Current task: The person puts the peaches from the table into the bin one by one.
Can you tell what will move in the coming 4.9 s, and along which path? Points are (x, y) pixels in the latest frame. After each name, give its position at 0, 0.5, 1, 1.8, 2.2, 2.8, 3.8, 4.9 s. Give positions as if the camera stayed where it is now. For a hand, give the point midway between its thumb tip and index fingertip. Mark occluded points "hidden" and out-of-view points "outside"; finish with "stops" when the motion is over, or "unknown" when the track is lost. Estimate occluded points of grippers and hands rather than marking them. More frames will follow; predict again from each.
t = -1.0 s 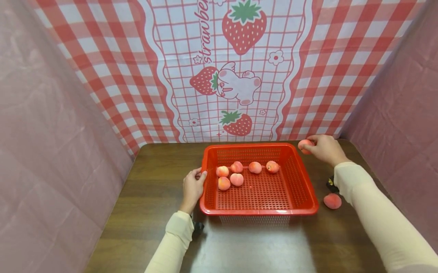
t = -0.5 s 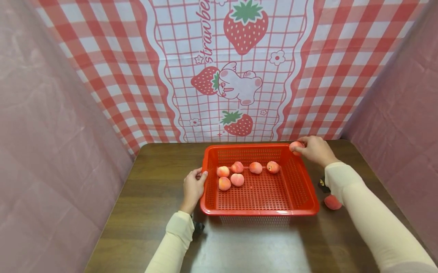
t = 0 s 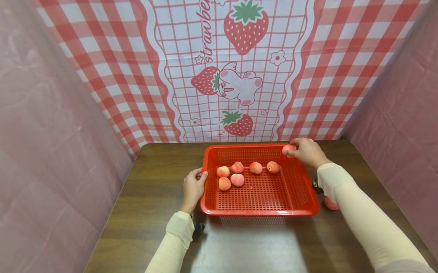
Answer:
orange-pink peach: (289, 150) (282, 154) (276, 157) (269, 163) (267, 167) (264, 171) (263, 177) (264, 177)
right hand: (291, 148) (283, 151) (278, 155) (270, 162) (268, 165) (265, 169) (264, 176) (271, 165)

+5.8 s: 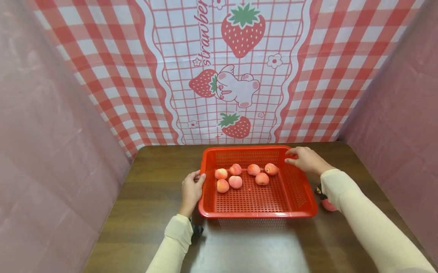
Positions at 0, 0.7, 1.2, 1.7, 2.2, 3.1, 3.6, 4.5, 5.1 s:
right hand: (289, 157) (307, 166) (318, 176) (328, 187) (334, 195) (333, 199) stops

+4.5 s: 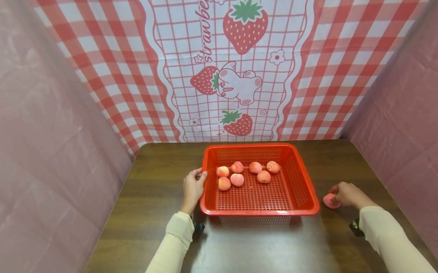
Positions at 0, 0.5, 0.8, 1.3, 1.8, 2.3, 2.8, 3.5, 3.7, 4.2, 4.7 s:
pink peach: (332, 201) (332, 200) (331, 200) (332, 195) (332, 190) (331, 183) (331, 176) (329, 166) (327, 163) (320, 159) (313, 155)
right hand: (334, 198) (333, 197) (332, 196) (334, 192) (335, 186) (334, 180) (333, 172) (330, 162) (329, 160) (323, 155) (315, 152)

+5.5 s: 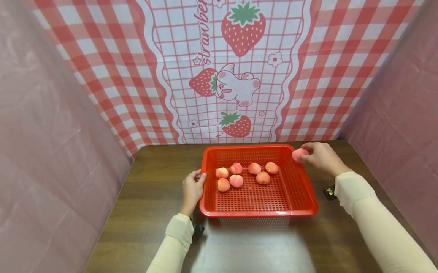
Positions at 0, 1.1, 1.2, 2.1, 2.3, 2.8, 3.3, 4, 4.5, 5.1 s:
pink peach: (300, 155) (287, 160) (286, 161) (277, 170) (277, 172) (277, 175) (277, 178) stops
right hand: (302, 152) (289, 157) (288, 158) (279, 167) (279, 168) (279, 172) (279, 177) stops

